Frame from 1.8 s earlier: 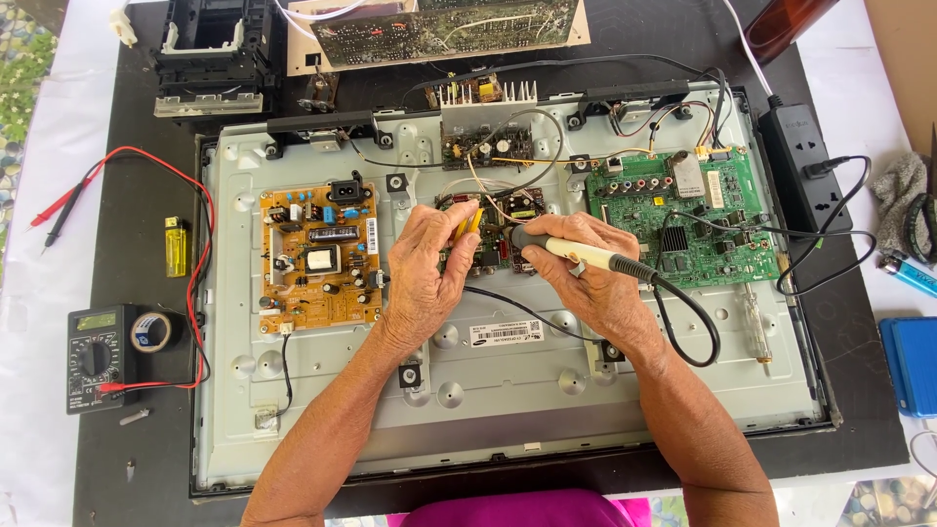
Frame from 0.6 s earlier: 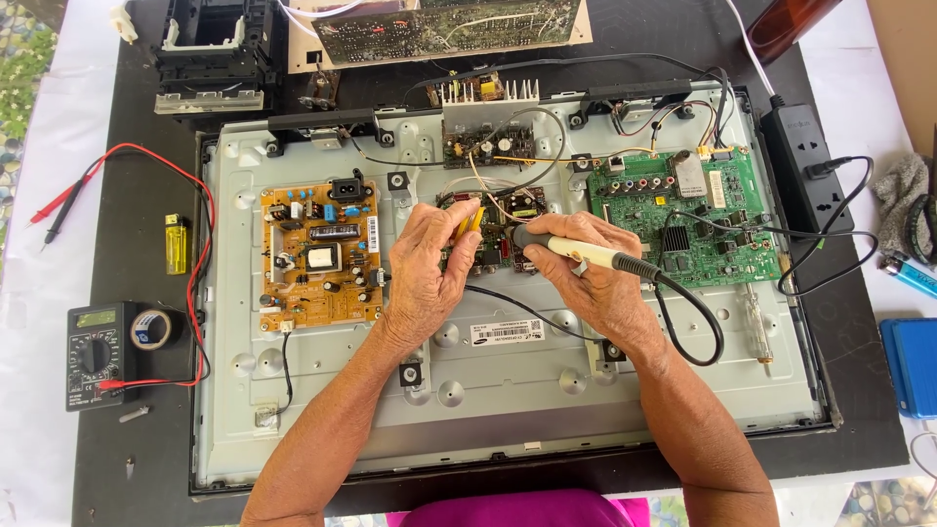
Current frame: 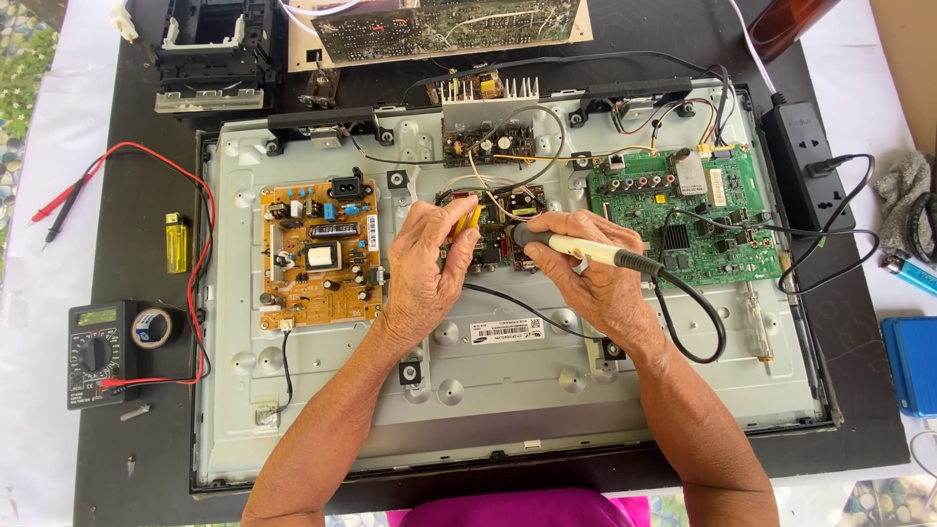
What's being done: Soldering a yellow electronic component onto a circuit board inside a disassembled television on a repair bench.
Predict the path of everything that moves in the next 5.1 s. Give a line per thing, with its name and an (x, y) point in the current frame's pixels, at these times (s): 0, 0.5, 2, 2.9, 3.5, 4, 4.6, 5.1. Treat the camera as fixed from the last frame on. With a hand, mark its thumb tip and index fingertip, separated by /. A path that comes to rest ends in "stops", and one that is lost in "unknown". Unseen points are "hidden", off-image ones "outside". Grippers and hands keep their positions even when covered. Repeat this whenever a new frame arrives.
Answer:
small yellow solder spool: (468, 220) (467, 219) (449, 225) (453, 225) (451, 225) (452, 224) (441, 219) (437, 220)
left hand: (471, 227)/(475, 194) (471, 225)/(475, 192) (454, 224)/(463, 204) (458, 227)/(466, 204) (457, 225)/(465, 202) (456, 225)/(464, 202) (447, 217)/(453, 196) (442, 217)/(452, 198)
right hand: (527, 242)/(530, 224) (527, 241)/(532, 222) (530, 250)/(531, 234) (516, 252)/(517, 232) (517, 251)/(518, 231) (516, 252)/(519, 232) (515, 253)/(512, 235) (511, 258)/(508, 239)

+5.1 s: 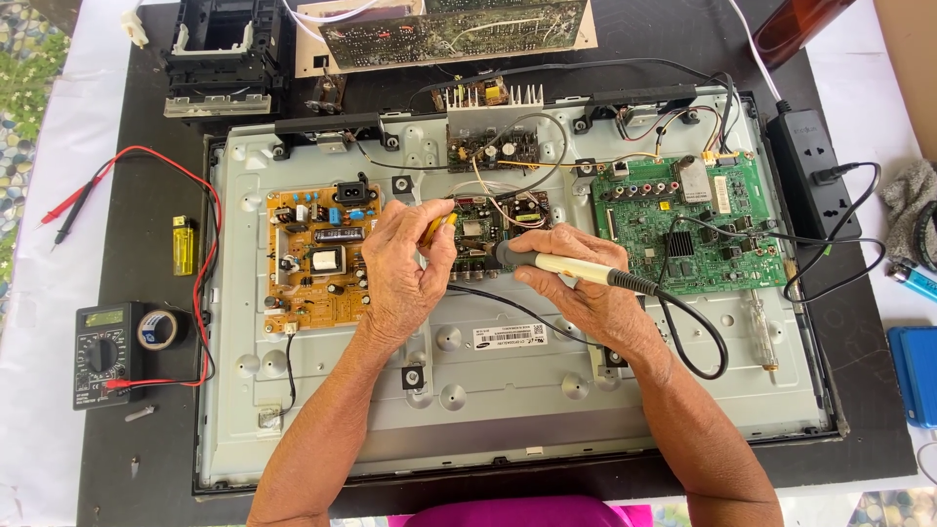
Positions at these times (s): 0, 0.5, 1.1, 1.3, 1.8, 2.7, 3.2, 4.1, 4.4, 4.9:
cream-handled soldering iron: (565, 266) (556, 269) (575, 260) (568, 263) (568, 263) (632, 240) (707, 265) (681, 282) (665, 291) (667, 295)
small yellow solder spool: (441, 227) (445, 224) (446, 225) (445, 226) (446, 225) (450, 228) (464, 231) (527, 268) stops
left hand: (445, 224)/(456, 205) (447, 223)/(456, 202) (451, 224)/(459, 203) (450, 224)/(458, 203) (451, 223)/(457, 202) (453, 224)/(461, 205) (462, 232)/(467, 207) (522, 276)/(526, 249) (518, 279)/(522, 243) (520, 277)/(522, 241)
right hand: (514, 265)/(511, 246) (507, 271)/(504, 251) (520, 264)/(520, 240) (517, 263)/(516, 244) (515, 265)/(515, 244) (570, 237)/(565, 219) (655, 253)/(648, 241) (627, 274)/(629, 255) (615, 280)/(617, 261) (617, 285)/(617, 265)

